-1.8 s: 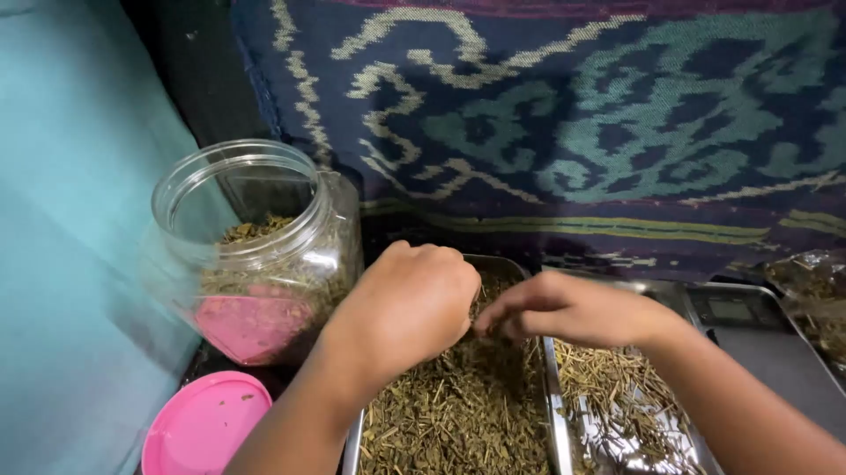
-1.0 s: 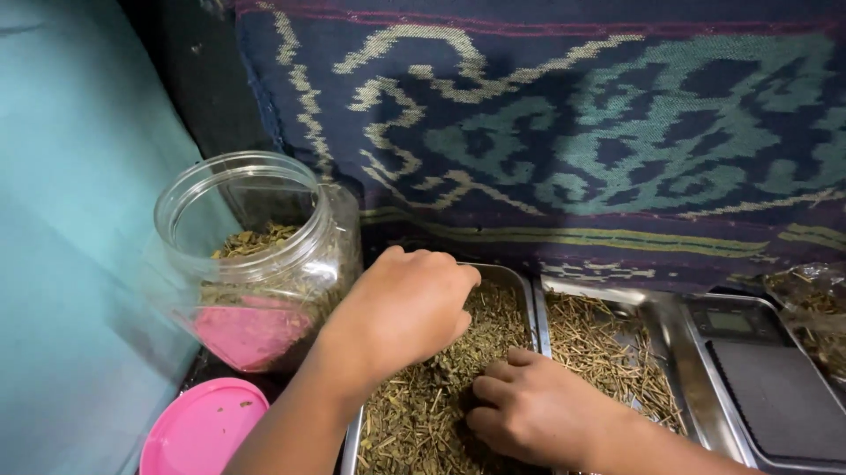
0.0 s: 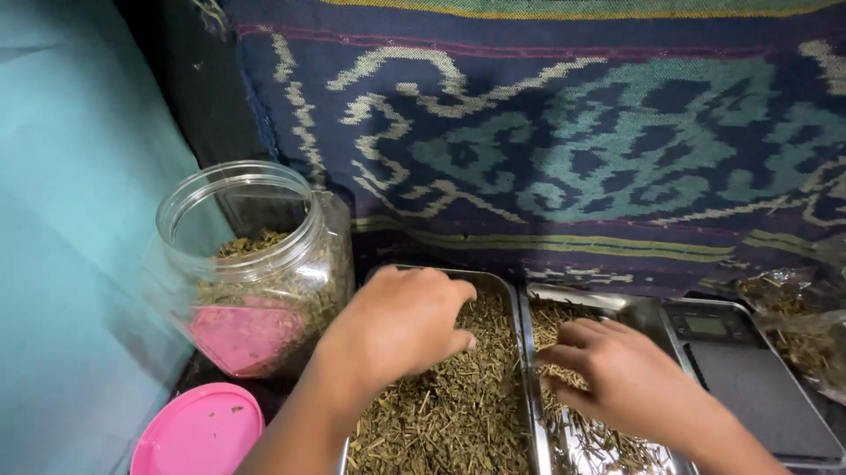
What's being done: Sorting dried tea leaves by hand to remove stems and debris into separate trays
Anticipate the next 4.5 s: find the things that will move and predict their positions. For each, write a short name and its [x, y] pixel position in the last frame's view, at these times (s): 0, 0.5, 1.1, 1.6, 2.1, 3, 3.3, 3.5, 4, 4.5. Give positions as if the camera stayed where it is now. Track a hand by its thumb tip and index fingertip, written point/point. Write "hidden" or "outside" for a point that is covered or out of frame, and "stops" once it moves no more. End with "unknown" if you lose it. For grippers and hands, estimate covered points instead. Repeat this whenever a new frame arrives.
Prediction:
left hand: [470, 343]/[462, 313] [453, 336]/[446, 308] [451, 333]/[437, 313] [449, 331]/[430, 314] [448, 317]/[432, 313] [447, 322]/[431, 324] [441, 320]/[429, 320] [441, 316]/[436, 326] [449, 328]/[435, 322] [446, 322]/[435, 315]
right hand: [546, 384]/[538, 361] [523, 360]/[522, 355] [523, 366]/[517, 350] [572, 339]/[564, 313] [429, 305]/[441, 311] [481, 327]/[453, 317] [457, 363]/[450, 353] [459, 358]/[456, 348] [520, 350]/[526, 353] [460, 356]/[470, 345]

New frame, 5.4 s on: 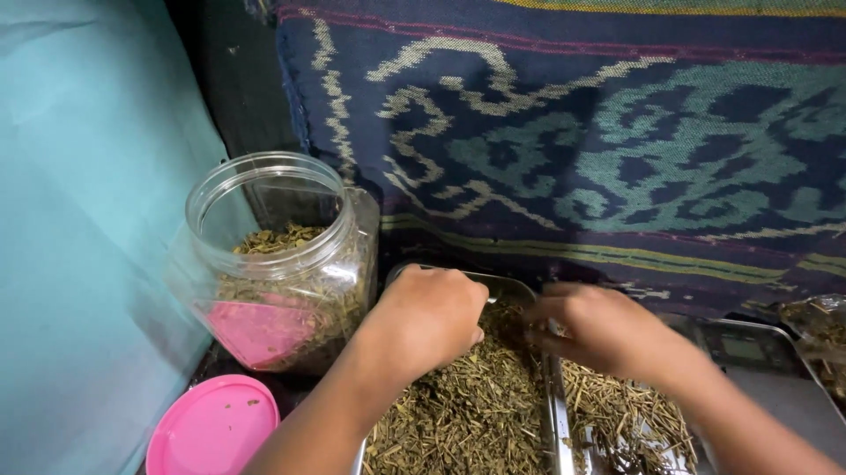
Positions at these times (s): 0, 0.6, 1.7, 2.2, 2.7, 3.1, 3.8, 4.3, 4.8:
left hand: [477, 332]/[461, 322] [465, 317]/[455, 325] [437, 206]/[448, 225] [319, 156]/[301, 116] [490, 248]/[476, 237] [460, 255]/[446, 247] [474, 311]/[456, 307] [477, 318]/[462, 300] [479, 325]/[467, 314]
right hand: [531, 339]/[529, 328] [478, 323]/[496, 312] [514, 341]/[509, 331] [426, 322]/[415, 301] [448, 357]/[435, 325] [482, 351]/[457, 338] [497, 393]/[461, 334] [493, 348]/[475, 326] [529, 338]/[493, 330]

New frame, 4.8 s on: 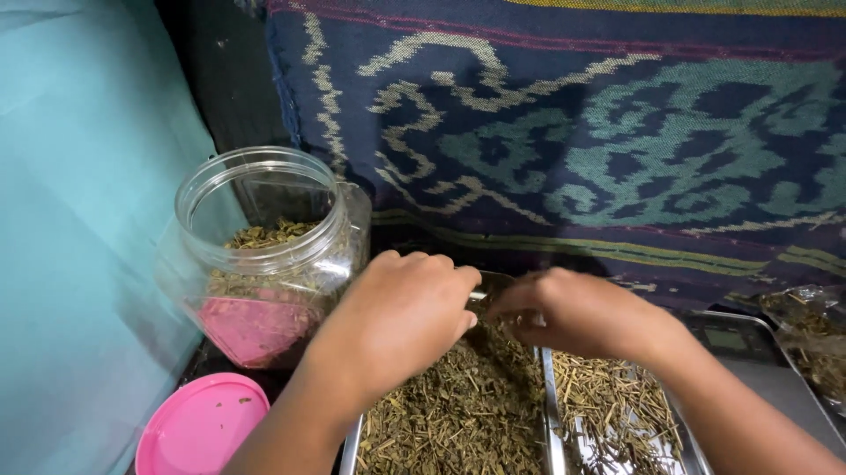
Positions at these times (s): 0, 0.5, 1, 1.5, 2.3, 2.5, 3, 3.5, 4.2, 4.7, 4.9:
left hand: [473, 317]/[461, 307] [459, 322]/[462, 340] [455, 309]/[459, 333] [437, 305]/[446, 338] [455, 294]/[464, 308] [463, 297]/[457, 309] [468, 282]/[479, 281] [494, 279]/[488, 301] [497, 284]/[481, 301] [502, 295]/[483, 298] [501, 295]/[481, 303]
right hand: [522, 330]/[487, 323] [504, 368]/[505, 357] [497, 382]/[491, 381] [541, 356]/[530, 340] [478, 358]/[484, 350] [541, 377]/[554, 368] [506, 337]/[497, 323] [484, 325]/[484, 321] [486, 342]/[498, 344] [509, 455]/[461, 331] [488, 434]/[438, 335]

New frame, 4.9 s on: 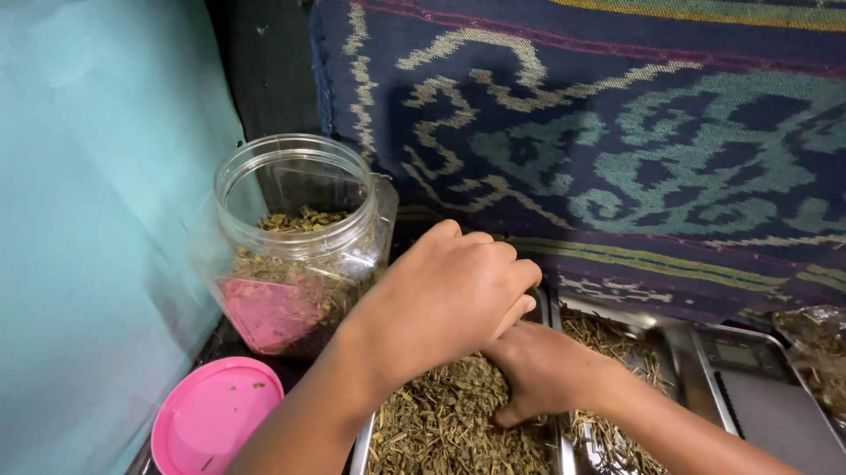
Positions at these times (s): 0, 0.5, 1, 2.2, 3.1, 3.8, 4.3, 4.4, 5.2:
handful of dried tea leaves: hidden [504, 335] [524, 319] hidden hidden hidden hidden hidden hidden
dried tea stem: hidden hidden hidden hidden hidden hidden [523, 302] [528, 306] [548, 308]
left hand: [528, 295]/[507, 302] [526, 301]/[511, 291] [511, 297]/[502, 280] [506, 307]/[489, 299] [560, 312]/[536, 319] [393, 173]/[370, 187] [391, 176]/[382, 150] [454, 219]/[456, 188] [552, 314]/[530, 303]
right hand: [501, 434]/[455, 333] [487, 366]/[480, 327] [498, 348]/[483, 311] [521, 380]/[519, 375] [568, 325]/[553, 333] [513, 323]/[512, 323] [531, 308]/[519, 300] [536, 314]/[525, 303] [548, 318]/[534, 310]

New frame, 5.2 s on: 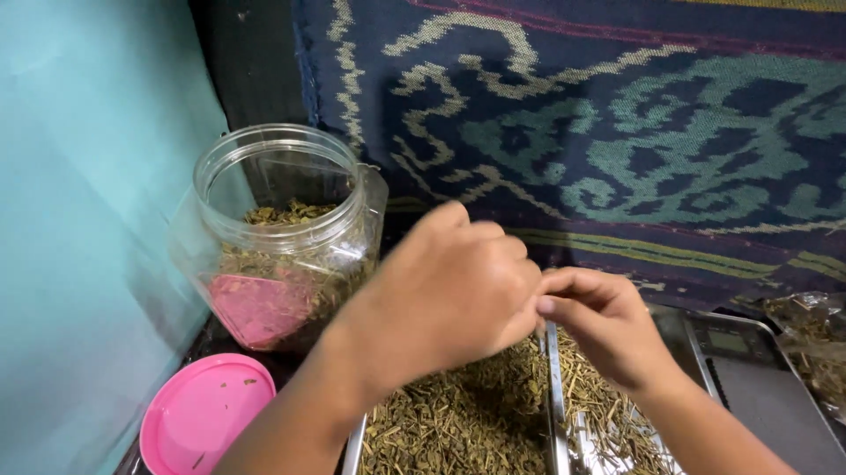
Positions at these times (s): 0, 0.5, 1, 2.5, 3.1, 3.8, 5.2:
handful of dried tea leaves: hidden hidden [462, 322] [476, 326] [473, 350] [468, 382] hidden
left hand: [543, 304]/[521, 294] [343, 147]/[313, 186] [476, 198]/[432, 205] [484, 212]/[439, 218] [487, 220]/[442, 221] [489, 219]/[440, 227] [490, 222]/[437, 231]
right hand: [540, 308]/[525, 300] [445, 357]/[435, 300] [461, 352]/[442, 319] [489, 350]/[456, 306] [435, 305]/[434, 290] [441, 325]/[443, 326] [449, 307]/[443, 293]

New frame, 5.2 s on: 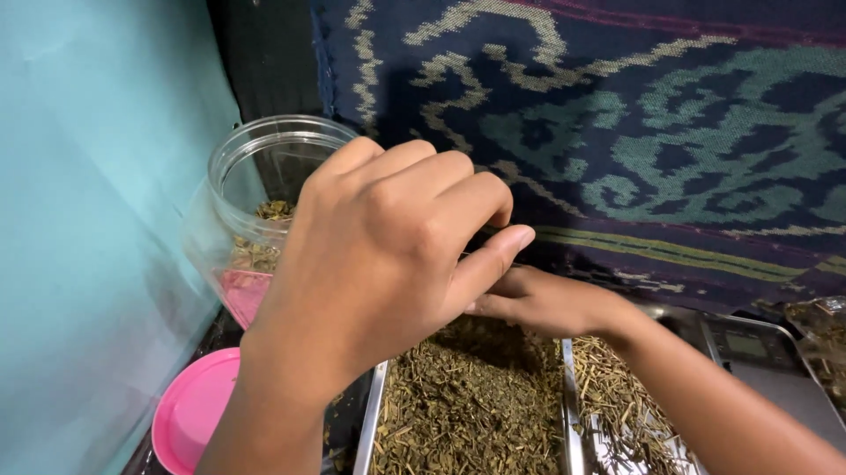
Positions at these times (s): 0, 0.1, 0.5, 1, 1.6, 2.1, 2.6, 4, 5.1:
handful of dried tea leaves: hidden hidden [477, 373] [501, 319] hidden hidden hidden hidden [499, 322]
left hand: [521, 223]/[465, 231] [518, 222]/[466, 230] [521, 224]/[467, 227] [516, 222]/[464, 225] [512, 224]/[460, 230] [508, 280]/[489, 254] [514, 287]/[490, 264] [517, 294]/[501, 264] [512, 297]/[487, 265]
right hand: [466, 306]/[458, 291] [481, 313]/[470, 303] [499, 430]/[452, 326] [505, 352]/[476, 315] [512, 313]/[507, 299] [520, 374]/[511, 351] [517, 357]/[501, 343] [491, 375]/[487, 317] [475, 367]/[465, 312]

